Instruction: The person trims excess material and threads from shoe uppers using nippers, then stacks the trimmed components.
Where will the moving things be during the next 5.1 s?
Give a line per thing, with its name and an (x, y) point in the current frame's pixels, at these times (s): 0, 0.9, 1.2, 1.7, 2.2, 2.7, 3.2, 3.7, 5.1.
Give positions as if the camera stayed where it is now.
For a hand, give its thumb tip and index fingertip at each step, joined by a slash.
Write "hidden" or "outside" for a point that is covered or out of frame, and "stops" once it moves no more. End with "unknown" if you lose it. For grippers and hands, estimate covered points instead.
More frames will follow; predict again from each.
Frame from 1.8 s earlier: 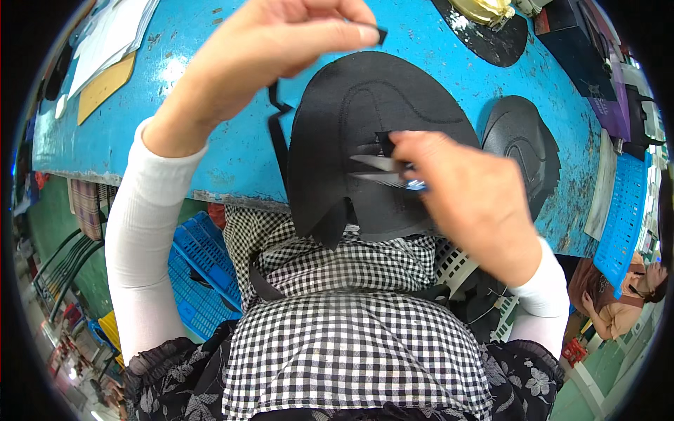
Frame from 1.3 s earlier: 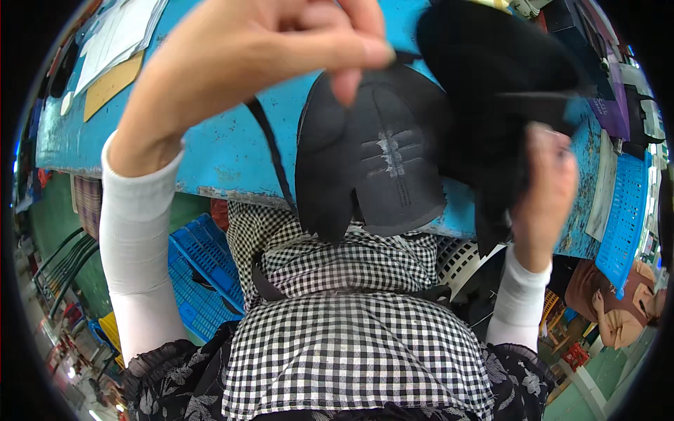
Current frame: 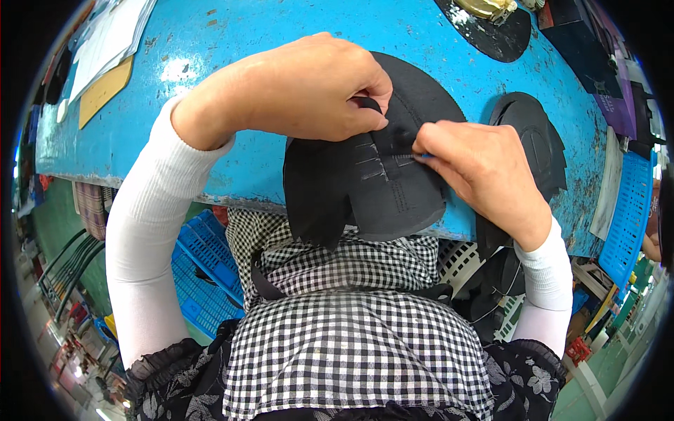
blue-handled thread nippers: (419, 158) (367, 189) (350, 170) (571, 206) (413, 285) (538, 224) (425, 266) (500, 144) (427, 124)
long black tape strip: (366, 104) (245, 123) (227, 126) (277, 160) (352, 277) (320, 258) (350, 279) (332, 154) (352, 106)
black shoe upper: (377, 153) (377, 153) (377, 153) (513, 170) (523, 155) stops
left hand: (365, 120)/(353, 110) outside outside (323, 162)/(324, 155) (374, 292)/(381, 278) (146, 279)/(138, 252) (278, 286)/(286, 243) (367, 183)/(367, 167) (354, 124)/(348, 112)
right hand: (421, 161)/(428, 149) (388, 189)/(386, 160) (367, 173)/(366, 147) (574, 205)/(568, 190) (383, 288)/(397, 272) (524, 216)/(499, 223) (379, 284)/(388, 289) (481, 161)/(477, 136) (417, 138)/(431, 117)

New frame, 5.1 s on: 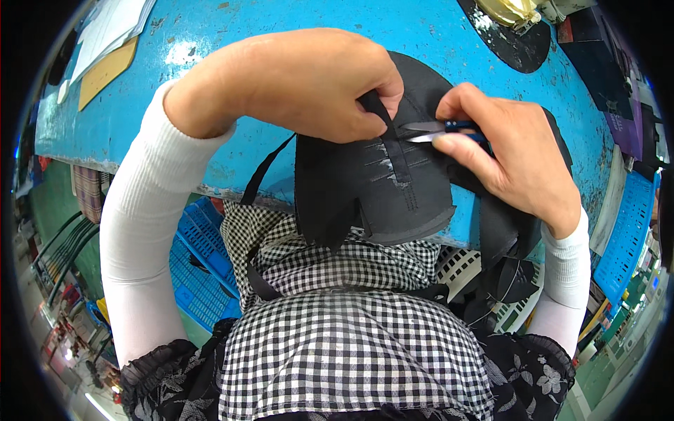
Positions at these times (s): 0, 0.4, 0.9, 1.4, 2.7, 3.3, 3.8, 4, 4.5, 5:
blue-handled thread nippers: (447, 131) (452, 150) (362, 188) hidden (452, 142) (365, 199) (562, 217) (593, 222) (437, 182) (433, 148)
long black tape strip: (371, 103) (277, 142) (206, 112) (375, 130) (292, 147) (250, 116) (280, 158) (282, 173) (290, 160) (288, 158)
black shoe upper: (381, 153) (381, 153) (381, 153) (572, 161) (537, 143) (537, 143) hidden hidden hidden hidden
black shoe upper: hidden hidden hidden (417, 157) (417, 157) (417, 157) (572, 168) (549, 165) stops
left hand: (371, 122)/(365, 109) (374, 95)/(367, 88) outside (399, 174)/(387, 156) (377, 124)/(372, 114) (419, 34)/(420, 31) (402, 118)/(394, 109) (391, 171)/(386, 162) (386, 135)/(374, 109) (385, 120)/(371, 107)
right hand: (435, 144)/(450, 123) (445, 158)/(451, 137) (392, 178)/(398, 166) (588, 193)/(590, 166) (446, 152)/(456, 136) (389, 195)/(394, 172) (585, 207)/(581, 175) (593, 216)/(587, 196) (443, 186)/(450, 176) (438, 149)/(444, 139)

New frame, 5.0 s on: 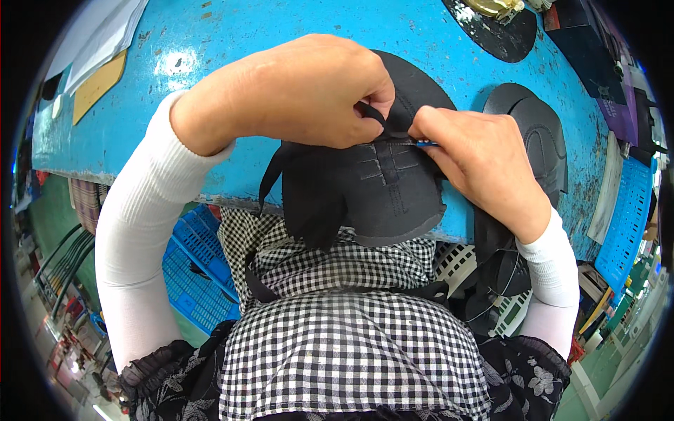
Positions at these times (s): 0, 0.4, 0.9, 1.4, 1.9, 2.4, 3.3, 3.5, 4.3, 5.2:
blue-handled thread nippers: (419, 143) (421, 132) (348, 193) (395, 186) (441, 180) (416, 142) (348, 193) (341, 185) hidden (540, 180)
long black tape strip: (276, 163) (277, 166) (238, 123) (260, 181) (251, 192) (260, 165) (235, 167) (284, 127) (264, 221) (177, 174)
black shoe upper: (377, 154) (377, 154) (377, 154) (546, 171) (532, 150) (532, 150) (532, 150) (532, 150) hidden hidden
black shoe upper: hidden hidden hidden (378, 157) (378, 157) (378, 157) (378, 157) (378, 157) (525, 168) (566, 145)
left hand: (368, 119)/(354, 107) (363, 122)/(360, 115) outside (378, 161)/(374, 151) (378, 137)/(372, 119) (371, 122)/(367, 108) (318, 71)/(312, 66) (308, 138)/(301, 122) (288, 225)/(300, 216) (231, 81)/(228, 80)
right hand: (424, 145)/(429, 134) (408, 144)/(429, 124) (371, 188)/(378, 163) (593, 192)/(587, 171) (446, 182)/(449, 172) (420, 148)/(422, 136) (377, 187)/(384, 164) (368, 182)/(374, 152) (571, 187)/(560, 182) (516, 173)/(533, 148)

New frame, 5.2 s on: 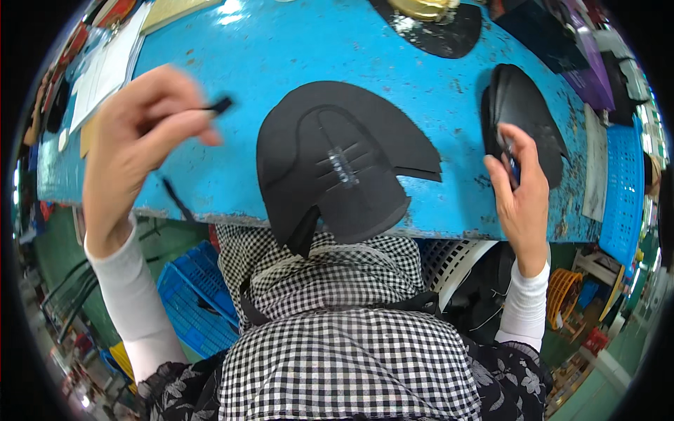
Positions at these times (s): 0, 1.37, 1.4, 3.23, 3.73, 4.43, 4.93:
blue-handled thread nippers: (510, 163) (390, 185) (388, 181) hidden (450, 182) (382, 153) (383, 162)
long black tape strip: (168, 187) (242, 189) (244, 183) (211, 193) (234, 214) (245, 194) (242, 181)
black shoe upper: (527, 121) (505, 123) (505, 123) hidden hidden hidden hidden
black shoe upper: (339, 161) (339, 161) (339, 161) (503, 111) (486, 116) stops
left hand: (205, 115)/(204, 114) (333, 149)/(334, 129) (332, 148)/(333, 127) (312, 131)/(308, 126) (347, 169)/(341, 158) (321, 147)/(323, 131) (311, 108)/(310, 105)
right hand: (485, 163)/(496, 134) (392, 196)/(396, 182) (389, 190)/(393, 175) (531, 156)/(538, 127) (448, 189)/(445, 174) (377, 163)/(381, 145) (377, 170)/(379, 150)

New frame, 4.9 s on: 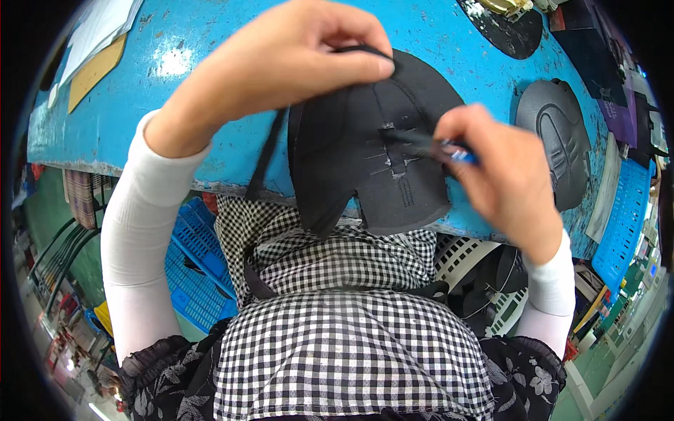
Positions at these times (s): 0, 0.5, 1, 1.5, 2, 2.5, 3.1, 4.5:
blue-handled thread nippers: (442, 151) (456, 103) (601, 177) (434, 178) (428, 162) (430, 128) (368, 193) (460, 264)
long black tape strip: (272, 142) (220, 137) (265, 175) (262, 180) (278, 147) (270, 150) (262, 144) (403, 276)
black shoe upper: (377, 145) (374, 118) (548, 139) (548, 139) (548, 139) (548, 139) (548, 139) hidden
left hand: (376, 72)/(371, 67) outside/(352, 13) (393, 148)/(390, 141) (387, 143)/(384, 127) (371, 132)/(362, 121) (367, 121)/(362, 116) (356, 70)/(338, 68) (402, 296)/(370, 291)
right hand: (433, 157)/(441, 136) (431, 127)/(429, 104) (588, 185)/(584, 166) (440, 177)/(446, 167) (436, 165)/(442, 153) (430, 136)/(445, 121) (392, 192)/(383, 156) (417, 267)/(414, 266)

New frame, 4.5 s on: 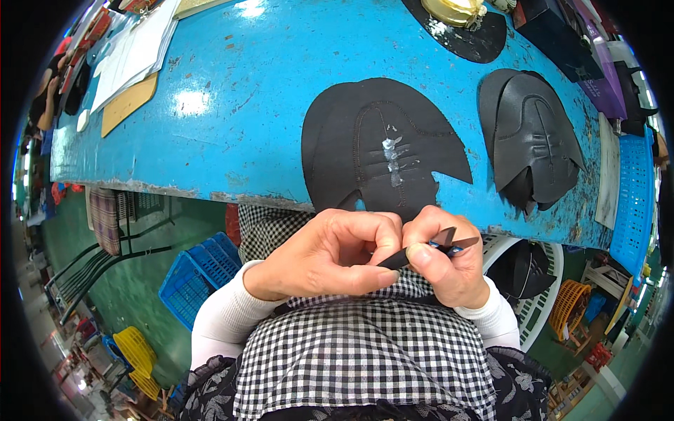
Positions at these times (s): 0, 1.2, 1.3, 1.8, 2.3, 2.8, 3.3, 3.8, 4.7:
blue-handled thread nippers: (447, 245) (484, 170) (481, 145) (451, 179) (426, 173) (421, 143) (371, 197) (387, 187) (418, 169)
long black tape strip: (394, 260) (358, 176) (375, 164) (309, 185) (310, 173) (311, 171) (294, 140) (303, 186) (299, 189)
black shoe upper: (384, 149) (384, 149) (384, 149) (384, 149) (384, 149) (384, 149) (384, 149) (537, 128) (508, 117)
left hand: (395, 278)/(365, 274) (375, 201)/(371, 188) (382, 185)/(379, 175) (390, 163)/(388, 156) (377, 143)/(375, 127) (378, 139)/(380, 128) (378, 52)/(381, 53) (379, 148)/(375, 143) (363, 142)/(356, 127)
right hand: (406, 251)/(405, 253) (453, 166)/(446, 165) (459, 147)/(452, 145) (445, 174)/(450, 164) (431, 175)/(435, 167) (413, 151)/(429, 135) (388, 196)/(387, 170) (594, 148)/(584, 134) (420, 172)/(418, 159)

